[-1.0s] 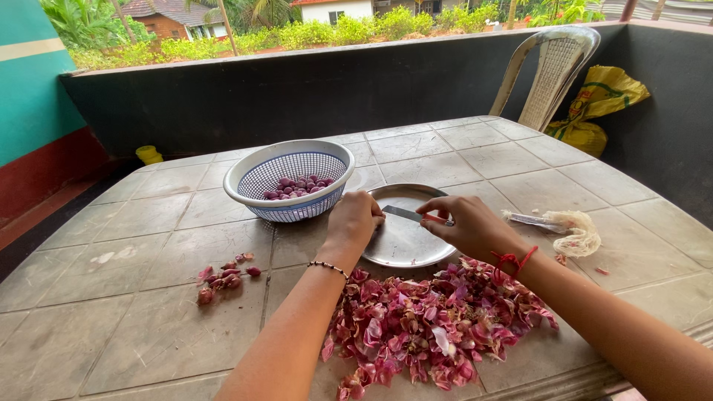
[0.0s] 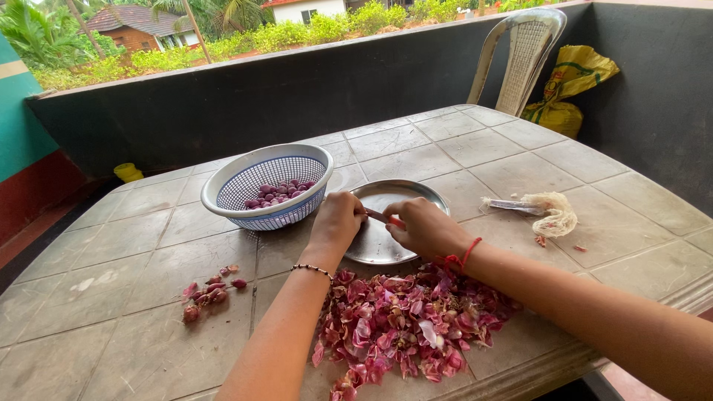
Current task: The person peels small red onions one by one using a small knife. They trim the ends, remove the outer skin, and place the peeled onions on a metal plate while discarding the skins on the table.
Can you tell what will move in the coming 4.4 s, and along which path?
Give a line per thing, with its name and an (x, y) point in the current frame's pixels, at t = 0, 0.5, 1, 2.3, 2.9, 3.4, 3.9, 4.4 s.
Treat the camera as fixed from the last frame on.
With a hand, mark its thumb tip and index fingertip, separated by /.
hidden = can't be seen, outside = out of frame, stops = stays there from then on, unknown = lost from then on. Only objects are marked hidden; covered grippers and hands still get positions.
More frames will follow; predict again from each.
small knife: (387, 219) (403, 193) (445, 160) (428, 164) (420, 174) (417, 179) (429, 168) (425, 171)
small red onion: (363, 217) (362, 211) (400, 195) (382, 216) (384, 217) (389, 216) (388, 210) (391, 216)
left hand: (363, 215)/(363, 212) (364, 210)/(362, 206) (396, 200)/(397, 191) (380, 223)/(382, 208) stops
right hand: (391, 227)/(384, 220) (406, 207)/(415, 205) (412, 190)/(440, 181) (407, 211)/(418, 195) (401, 212)/(418, 206) (399, 217)/(409, 209) (402, 208)/(425, 199) (399, 214)/(409, 207)

